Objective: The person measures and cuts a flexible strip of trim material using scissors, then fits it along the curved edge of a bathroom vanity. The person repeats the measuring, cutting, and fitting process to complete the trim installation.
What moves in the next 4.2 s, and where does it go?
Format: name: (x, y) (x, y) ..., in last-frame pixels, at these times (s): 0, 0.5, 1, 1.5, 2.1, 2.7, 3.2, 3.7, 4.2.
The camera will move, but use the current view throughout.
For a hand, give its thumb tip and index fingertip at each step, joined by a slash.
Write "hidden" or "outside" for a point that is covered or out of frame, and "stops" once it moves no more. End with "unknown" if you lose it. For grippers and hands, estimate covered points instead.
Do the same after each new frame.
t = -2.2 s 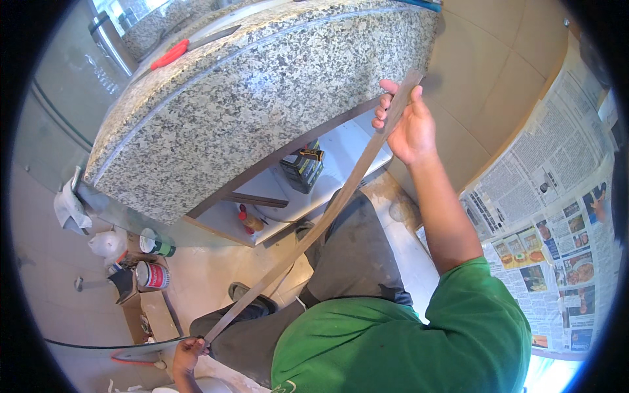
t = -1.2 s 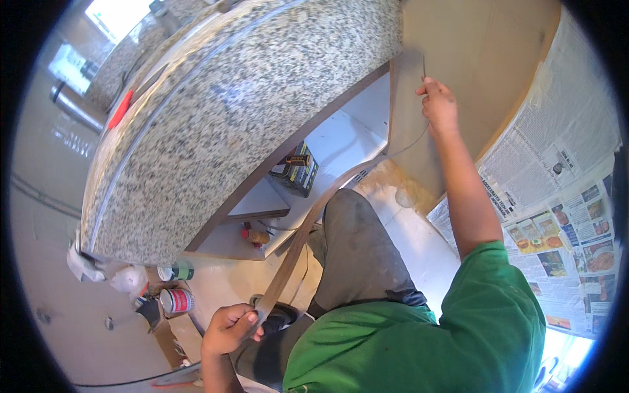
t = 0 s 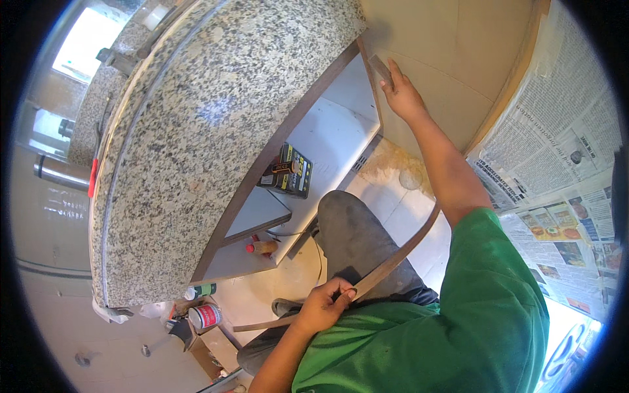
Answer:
brown wood-grain trim strip: (405, 251) (405, 248) (410, 240) (409, 237) (401, 242) (397, 242) (393, 246) (394, 243) (402, 240)
right hand: (380, 81)/(391, 63) (376, 78)/(386, 61) (370, 69)/(373, 54) (366, 62)/(368, 50) (363, 59)/(365, 49) (364, 61)/(368, 53) (362, 61)/(369, 52) (364, 60)/(372, 51) (384, 84)/(392, 74)

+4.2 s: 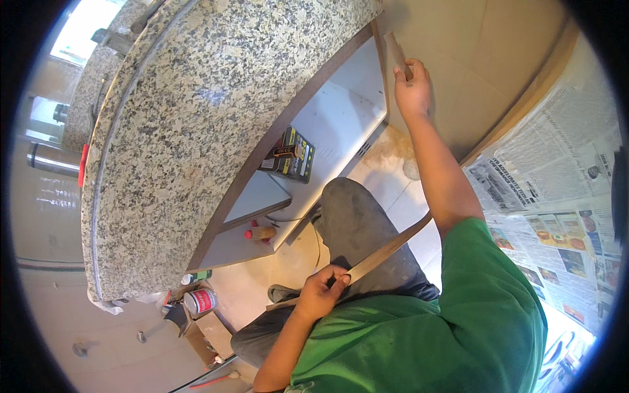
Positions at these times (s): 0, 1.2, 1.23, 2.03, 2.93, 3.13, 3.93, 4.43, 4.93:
right hand: (397, 70)/(405, 61) (388, 42)/(386, 33) (387, 42)/(386, 33) (380, 42)/(383, 33) (388, 54)/(395, 42) (381, 58)/(388, 46) (374, 44)/(372, 31) (375, 44)/(372, 29) (370, 43)/(367, 28)

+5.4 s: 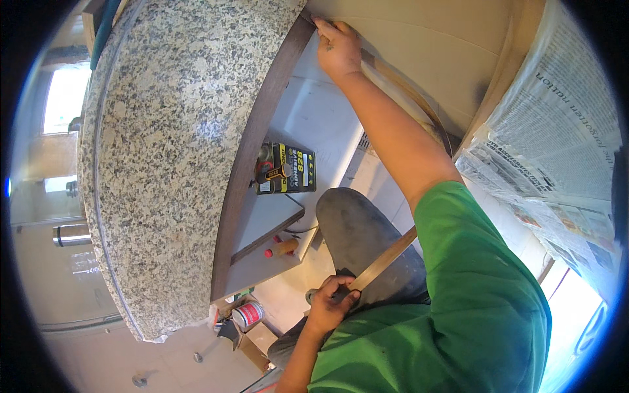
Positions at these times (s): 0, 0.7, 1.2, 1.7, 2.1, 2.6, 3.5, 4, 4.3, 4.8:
brown wood-grain trim strip: (401, 245) (400, 266) (415, 259) (407, 222) (396, 217) (391, 214) (394, 221) (401, 231) (397, 240) (403, 293)
left hand: (358, 295)/(352, 281) (361, 291)/(351, 273) (375, 294)/(370, 274) (381, 271)/(378, 255) (378, 270)/(374, 253) (376, 272)/(374, 256) (378, 271)/(374, 254) (375, 271)/(369, 251) (364, 242)/(354, 222) (286, 176)/(294, 163)
right hand: (326, 33)/(314, 20) (362, 81)/(361, 66) (359, 56)/(355, 35) (337, 32)/(335, 19) (339, 31)/(340, 19) (334, 29)/(330, 14) (336, 29)/(336, 20) (352, 77)/(356, 63) (358, 111)/(358, 90) (345, 190)/(331, 168)

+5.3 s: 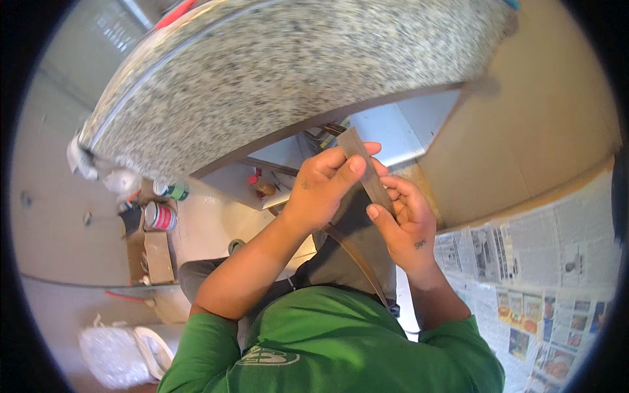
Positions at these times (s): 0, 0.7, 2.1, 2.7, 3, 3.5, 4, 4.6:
brown wood-grain trim strip: (362, 263) (155, 228) (104, 368) (95, 361) (96, 357) (85, 345) (80, 324) (81, 320)
red-handled scissors: (171, 16) (171, 16) (188, 13) (185, 5) outside (73, 175) (76, 204) (109, 182)
left hand: (361, 162)/(371, 147) (41, 175)/(72, 119) unknown
right hand: (370, 208)/(379, 177) (215, 239)/(210, 221) (197, 5)/outside (190, 5)/outside outside (68, 219)/(74, 177) (72, 243)/(80, 212) (105, 248)/(105, 195)

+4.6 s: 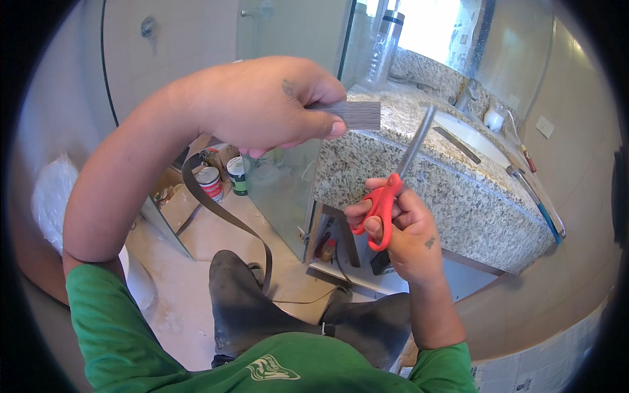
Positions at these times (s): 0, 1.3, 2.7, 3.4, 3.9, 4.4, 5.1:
brown wood-grain trim strip: (218, 210) (254, 195) (255, 193) (270, 197) (270, 195) (271, 196) (273, 201)
red-handled scissors: (391, 189) (379, 188) (370, 186) (369, 187) (370, 190) (368, 190) (372, 196)
left hand: (340, 128)/(314, 139) (355, 148)/(346, 148) (347, 150)/(339, 150) (341, 153)/(332, 155) (347, 154)/(332, 157) (345, 155)/(353, 148) (344, 141)/(348, 141)
right hand: (367, 218)/(369, 185) (354, 235)/(356, 182) (348, 231)/(350, 184) (340, 230)/(342, 186) (343, 232)/(346, 187) (343, 233)/(345, 188) (346, 238)/(347, 192)

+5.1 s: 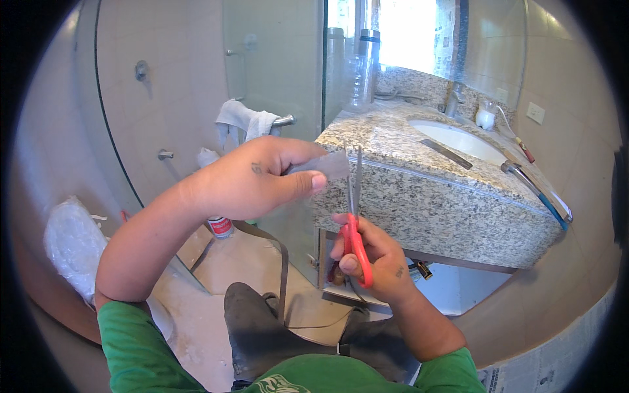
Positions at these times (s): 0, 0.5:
brown wood-grain trim strip: (265, 236) (241, 230)
left hand: (321, 176)/(328, 173) (268, 68)/(280, 68)

